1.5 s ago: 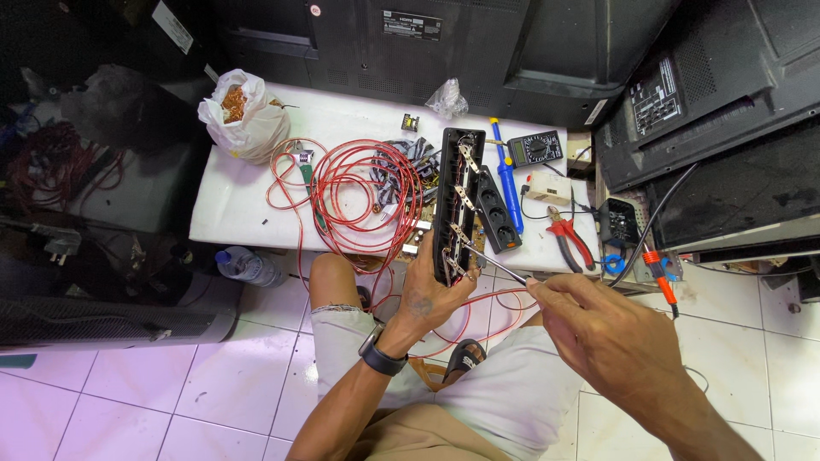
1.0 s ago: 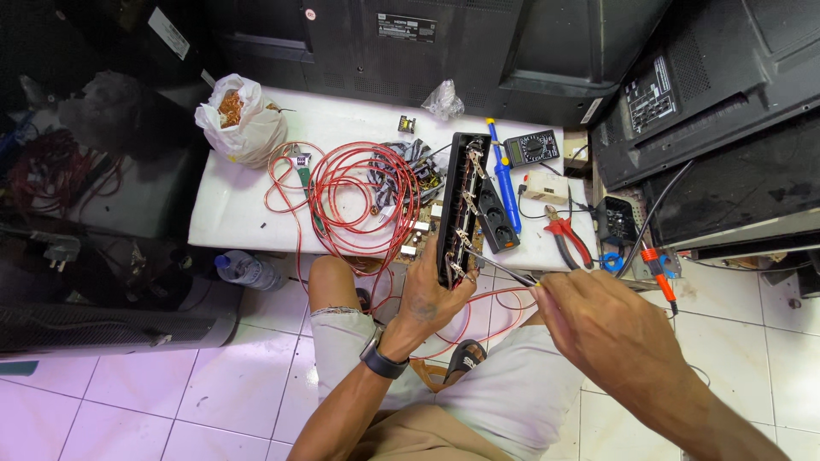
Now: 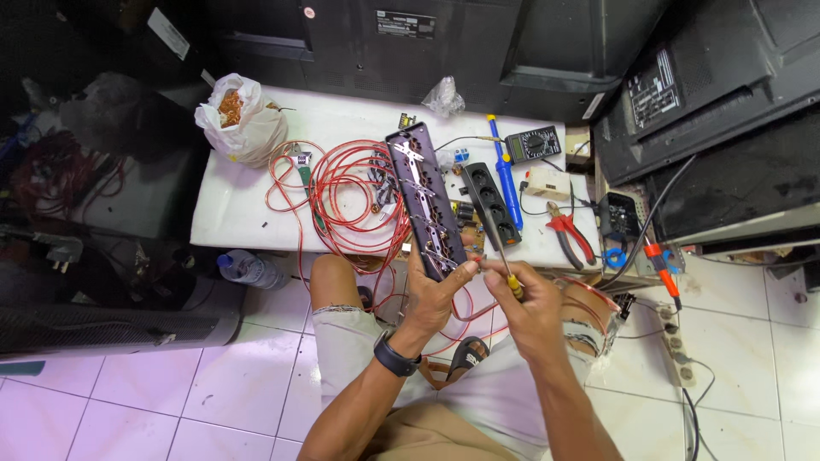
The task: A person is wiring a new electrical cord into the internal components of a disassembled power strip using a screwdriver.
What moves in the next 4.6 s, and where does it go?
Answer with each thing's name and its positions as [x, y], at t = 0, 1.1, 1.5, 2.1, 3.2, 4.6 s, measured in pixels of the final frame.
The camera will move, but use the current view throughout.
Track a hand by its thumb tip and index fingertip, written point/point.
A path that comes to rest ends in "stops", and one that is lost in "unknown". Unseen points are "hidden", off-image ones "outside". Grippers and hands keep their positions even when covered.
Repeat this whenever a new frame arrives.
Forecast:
opened black power strip housing: [425, 201] [428, 218] [427, 208] [430, 211] [441, 207] [484, 200]
yellow and black screwdriver: [501, 254] [496, 255] [471, 274] [483, 264] [487, 251] [488, 254]
left hand: [474, 264]/[447, 228] [449, 274]/[452, 240] [457, 268]/[455, 235] [456, 268]/[457, 233] [462, 261]/[459, 233] [473, 267]/[478, 261]
right hand: [486, 274]/[484, 264] [484, 266]/[498, 254] [473, 287]/[475, 267] [485, 281]/[485, 260] [487, 266]/[489, 257] [486, 273]/[493, 263]

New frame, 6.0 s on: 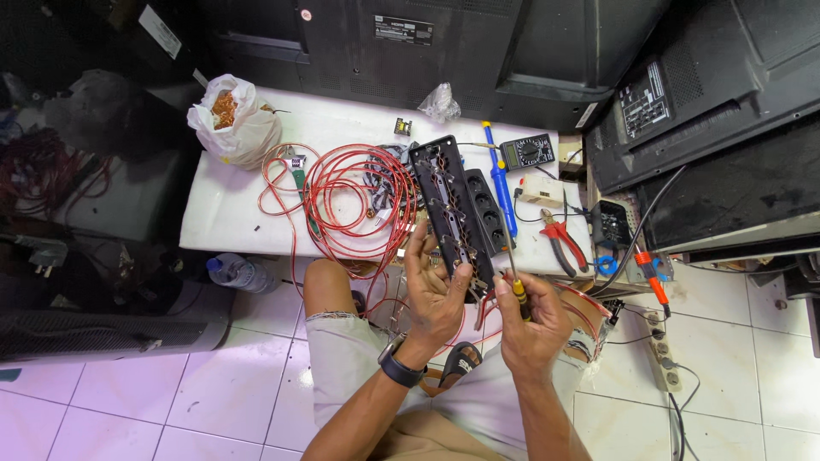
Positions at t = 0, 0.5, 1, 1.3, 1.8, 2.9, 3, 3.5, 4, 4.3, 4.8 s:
opened black power strip housing: [452, 215] [438, 220] [416, 253] [411, 264] [409, 260] [424, 250] [424, 250] [433, 247] stops
yellow and black screwdriver: [514, 269] [487, 265] [481, 271] [480, 277] [477, 285] [471, 272] [473, 270] [478, 268] [482, 266] stops
left hand: [466, 265]/[424, 224] [471, 274]/[441, 226] [442, 287]/[458, 251] [377, 295]/[456, 269] [399, 274]/[457, 270] [426, 262]/[465, 256] [431, 261]/[464, 251] [443, 267]/[465, 250] [451, 265]/[473, 251] stops
right hand: [500, 282]/[514, 273] [490, 276]/[495, 268] [484, 279]/[486, 269] [480, 286]/[481, 276] [476, 291]/[479, 284] [479, 285]/[479, 274] [482, 288]/[484, 275] [489, 284]/[486, 271] [489, 282]/[485, 268] [494, 282]/[485, 270] [492, 278]/[481, 261]

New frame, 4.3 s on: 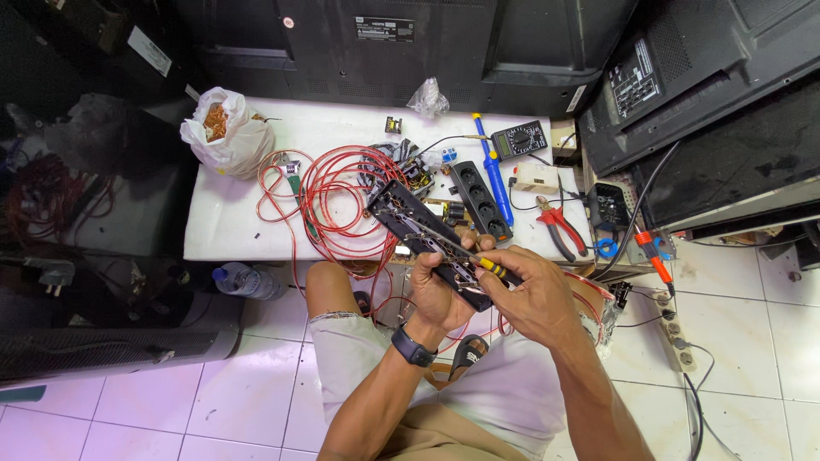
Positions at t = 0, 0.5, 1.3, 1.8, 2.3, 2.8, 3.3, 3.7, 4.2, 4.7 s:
opened black power strip housing: [428, 241] [429, 239] [434, 240] [436, 240] [439, 233] [449, 219] [481, 231] [500, 235] [539, 225] [532, 228]
yellow and black screwdriver: [470, 256] [469, 252] [472, 254] [474, 253] [479, 245] [477, 253] [512, 217] [530, 215] [573, 219] [576, 213]
left hand: [440, 257]/[464, 242] [443, 252]/[466, 240] [445, 252]/[471, 238] [448, 249]/[474, 237] [449, 240]/[476, 233] [433, 221]/[469, 220] [456, 210]/[493, 213] [454, 199]/[480, 218] [482, 266]/[478, 259] [464, 267]/[460, 266]
right hand: [482, 272]/[473, 260] [481, 268]/[470, 251] [478, 272]/[475, 256] [481, 272]/[475, 256] [481, 271]/[479, 256] [479, 271]/[482, 258] [498, 233]/[500, 224] [511, 225]/[520, 215] [547, 226]/[552, 227] [552, 222]/[554, 228]

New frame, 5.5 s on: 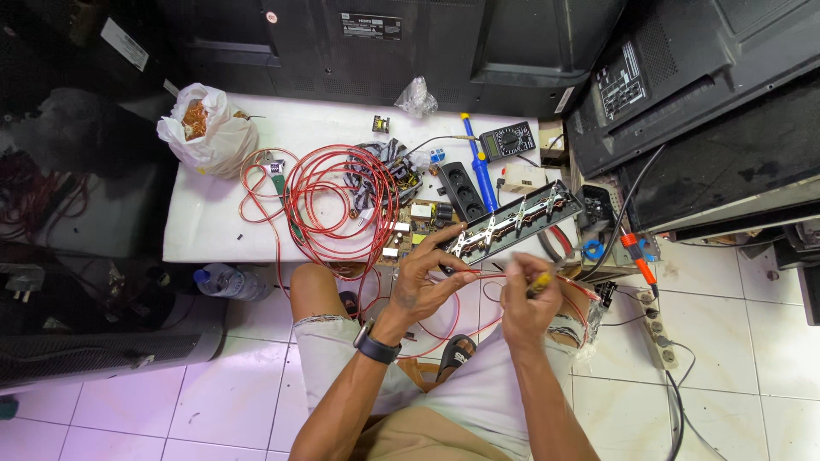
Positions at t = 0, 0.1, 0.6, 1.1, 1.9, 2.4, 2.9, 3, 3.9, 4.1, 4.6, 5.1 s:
opened black power strip housing: [510, 225] [513, 224] [520, 233] [515, 234] [521, 233] [521, 236] [510, 245] [513, 249] [517, 256] [515, 258] [518, 257] [522, 258]
yellow and black screwdriver: [545, 277] [515, 267] [497, 282] [498, 266] [499, 265] [510, 274] [629, 260] [621, 233] [610, 223] [604, 223] [611, 223] [619, 231]
left hand: [473, 276]/[468, 269] [472, 275]/[467, 268] [471, 283]/[466, 273] [469, 288]/[464, 279] [465, 298]/[461, 288] [464, 301]/[459, 292] [443, 285]/[437, 276] [441, 276]/[435, 272] [450, 277]/[448, 270] [449, 283]/[448, 275] stops
right hand: [512, 266]/[516, 256] [488, 277]/[493, 262] [474, 284]/[479, 274] [486, 287]/[488, 265] [489, 287]/[480, 293] [493, 298]/[485, 288] [579, 263]/[606, 245] [582, 252]/[610, 222] [580, 259]/[591, 229] [573, 263]/[585, 228] [584, 262]/[589, 227] [590, 269]/[597, 230]

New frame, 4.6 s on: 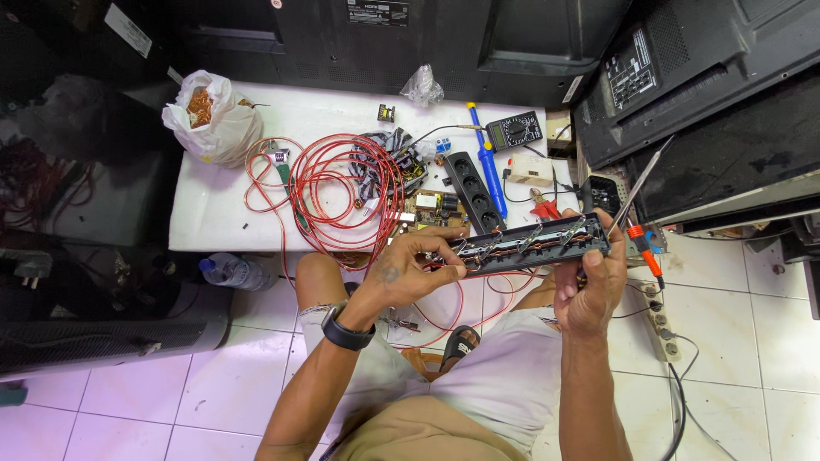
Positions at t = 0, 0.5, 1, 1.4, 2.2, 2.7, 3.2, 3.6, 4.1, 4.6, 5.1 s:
yellow and black screwdriver: [623, 213] [631, 220] [635, 225] [638, 228] [630, 230] [630, 230] [628, 232] [623, 231] [620, 233] [619, 238] [610, 230]
left hand: [462, 272]/[463, 263] [465, 271]/[461, 265] [467, 264]/[458, 263] [468, 261]/[460, 260] [468, 264]/[458, 265] [467, 260]/[457, 260] [463, 257]/[453, 260] [461, 254]/[449, 257] [461, 255]/[446, 261] [469, 264]/[451, 270] [468, 266]/[448, 272]
right hand: [595, 251]/[600, 216] [601, 258]/[608, 219] [601, 262]/[612, 222] [603, 264]/[614, 224] [602, 264]/[610, 225] [599, 265]/[609, 225] [599, 267]/[608, 227] [593, 266]/[603, 226] [594, 265]/[601, 228] stops

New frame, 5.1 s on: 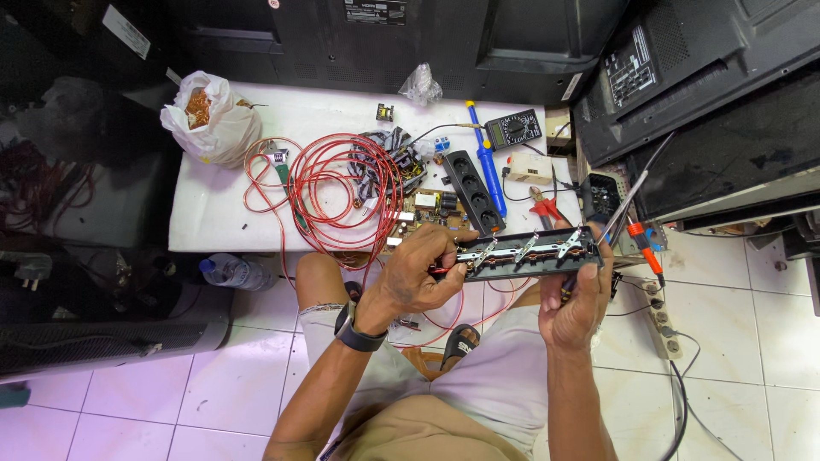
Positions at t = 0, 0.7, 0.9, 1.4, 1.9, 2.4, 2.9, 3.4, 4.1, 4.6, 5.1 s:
opened black power strip housing: [523, 255] [526, 242] [529, 249] [506, 264] [510, 262] stops
yellow and black screwdriver: [607, 228] [608, 227] [597, 234] [560, 255] [591, 273] [535, 278] [516, 264] [516, 265] [517, 267] [517, 265] [512, 262]
left hand: [464, 265]/[445, 271] [479, 257]/[457, 262] [488, 265]/[471, 265] [472, 280]/[457, 279] [475, 279]/[458, 276] [479, 275]/[462, 272] [480, 271]/[463, 267] [479, 272]/[463, 267] [473, 278]/[463, 278] [476, 271]/[468, 271] [477, 270]/[469, 270]
right hand: [597, 265]/[593, 228] [589, 256]/[594, 233] [581, 263]/[582, 248] [548, 270]/[546, 265] [599, 294]/[622, 283] [532, 282]/[559, 263] [516, 270]/[529, 251] [516, 270]/[529, 251] [521, 272]/[535, 251] [520, 272]/[536, 250] [511, 267]/[518, 245]

